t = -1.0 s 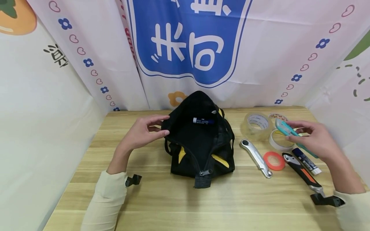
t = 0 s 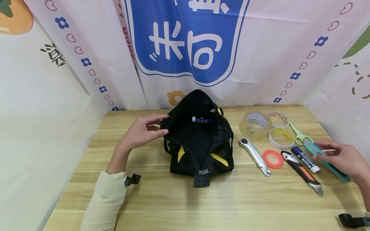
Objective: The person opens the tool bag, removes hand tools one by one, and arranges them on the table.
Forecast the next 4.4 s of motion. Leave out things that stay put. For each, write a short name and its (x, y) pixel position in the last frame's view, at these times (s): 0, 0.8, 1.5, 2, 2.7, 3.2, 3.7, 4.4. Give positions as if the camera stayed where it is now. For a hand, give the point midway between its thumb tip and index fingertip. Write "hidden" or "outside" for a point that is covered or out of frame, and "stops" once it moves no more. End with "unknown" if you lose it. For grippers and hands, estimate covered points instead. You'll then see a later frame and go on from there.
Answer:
teal utility knife: (325, 161) (322, 167) stops
right hand: (306, 150) (306, 149) (265, 128) (239, 115) (214, 108) (197, 112) (186, 121) (181, 127)

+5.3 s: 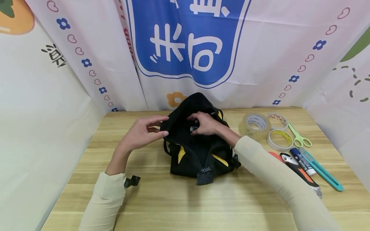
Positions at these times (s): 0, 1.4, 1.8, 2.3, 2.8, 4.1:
blue and white glue stick: (197, 129) (196, 130) (209, 128) (244, 133) (280, 138) (313, 162)
right hand: (185, 127) (186, 128) (199, 125) (230, 128) (266, 131) (301, 151)

